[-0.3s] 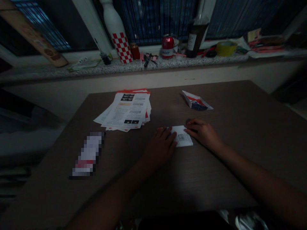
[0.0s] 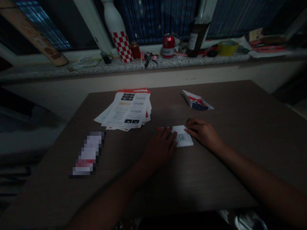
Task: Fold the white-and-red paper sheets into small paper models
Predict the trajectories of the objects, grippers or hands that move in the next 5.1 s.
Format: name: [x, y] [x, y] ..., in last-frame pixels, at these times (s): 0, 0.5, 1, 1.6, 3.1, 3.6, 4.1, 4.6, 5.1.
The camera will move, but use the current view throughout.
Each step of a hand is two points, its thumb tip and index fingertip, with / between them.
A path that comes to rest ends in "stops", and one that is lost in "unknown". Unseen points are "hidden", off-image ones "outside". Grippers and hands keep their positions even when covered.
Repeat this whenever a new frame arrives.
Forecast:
folded white-and-red paper sheet: [175, 137] [175, 137] [176, 137] [176, 137] [174, 134] [172, 140] stops
left hand: [176, 143]/[177, 133] [176, 143]/[177, 133] [177, 143]/[177, 133] [177, 144]/[176, 130] [171, 145]/[170, 131] [172, 148]/[172, 136] [173, 152]/[172, 132] [173, 151]/[173, 132] [174, 151]/[174, 133]
right hand: [186, 130]/[184, 128] [186, 130]/[182, 125] [180, 143]/[175, 128] [178, 145]/[176, 128] [185, 142]/[180, 127] [184, 146]/[175, 136] [183, 142]/[176, 132] [184, 138]/[176, 131] [181, 126]/[179, 126]

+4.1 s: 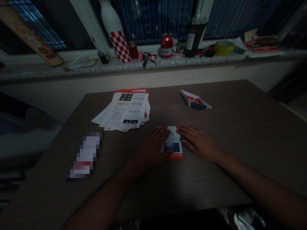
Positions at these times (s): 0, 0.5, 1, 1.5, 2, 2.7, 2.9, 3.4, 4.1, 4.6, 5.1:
right hand: [182, 142]/[175, 131] [183, 138]/[175, 131] [180, 125]/[178, 126] [179, 129]/[179, 129] [182, 144]/[182, 142] [184, 150]/[181, 146] [180, 140]/[175, 127] [175, 140]/[171, 126] stops

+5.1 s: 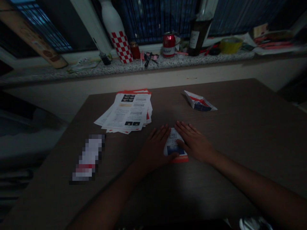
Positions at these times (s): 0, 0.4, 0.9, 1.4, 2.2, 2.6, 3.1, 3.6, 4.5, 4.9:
folded white-and-red paper sheet: [175, 144] [176, 142] [174, 137] [178, 133] [176, 135] [175, 135] [171, 130] [168, 126] [167, 128] [170, 129]
left hand: [178, 155]/[172, 130] [174, 147]/[170, 130] [167, 142]/[163, 131] [167, 148]/[170, 137] [169, 149]/[173, 141] [170, 146]/[172, 141] [163, 136]/[163, 135] [155, 132]/[156, 127] [165, 141]/[169, 134] [170, 148]/[174, 139]
right hand: [178, 141]/[173, 127] [181, 137]/[176, 125] [180, 151]/[174, 139] [187, 143]/[180, 136] [184, 144]/[177, 134] [185, 139]/[184, 134] [184, 148]/[179, 142] [185, 146]/[181, 140] [190, 144]/[181, 136] [190, 136]/[186, 135]

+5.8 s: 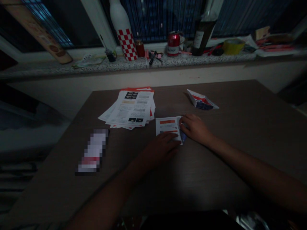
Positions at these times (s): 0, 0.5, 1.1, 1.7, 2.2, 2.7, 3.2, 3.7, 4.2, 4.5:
right hand: [181, 125]/[180, 125] [179, 124]/[180, 124] [179, 123]/[179, 123] [181, 132]/[177, 127] [184, 138]/[177, 132] stops

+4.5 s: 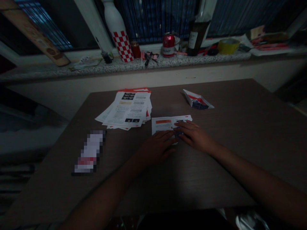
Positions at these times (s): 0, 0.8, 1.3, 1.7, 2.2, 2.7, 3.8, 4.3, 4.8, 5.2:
left hand: [175, 151]/[179, 140] [175, 157]/[181, 146] [176, 153]/[180, 142] [176, 152]/[181, 142] [177, 154]/[182, 143] [177, 154]/[181, 144] [178, 152]/[181, 143] [179, 155]/[181, 143] [176, 156]/[182, 144] [176, 157]/[182, 144]
right hand: [180, 136]/[174, 131] [181, 137]/[173, 129] [182, 136]/[175, 131] [186, 145]/[180, 141] [186, 146]/[181, 144] [182, 137]/[184, 137] [193, 118]/[194, 120] [189, 138]/[181, 126] [190, 143]/[181, 132] [192, 133]/[186, 120]

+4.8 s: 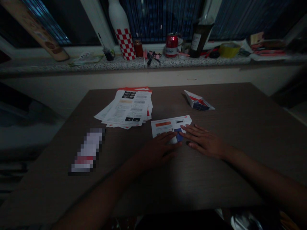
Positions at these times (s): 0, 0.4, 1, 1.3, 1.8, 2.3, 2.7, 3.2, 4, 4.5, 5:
left hand: [176, 156]/[182, 145] [176, 157]/[183, 144] [175, 154]/[180, 142] [175, 154]/[179, 144] [174, 156]/[180, 146] [173, 157]/[179, 148] [172, 156]/[179, 148] [165, 149]/[171, 142] stops
right hand: [190, 144]/[181, 132] [192, 134]/[187, 120] [182, 141]/[174, 129] [182, 141]/[174, 130] [182, 141]/[174, 129] [182, 137]/[174, 129] [182, 138]/[174, 129] [180, 145]/[175, 129] [179, 146]/[174, 129] [180, 145]/[174, 134] [181, 143]/[175, 134]

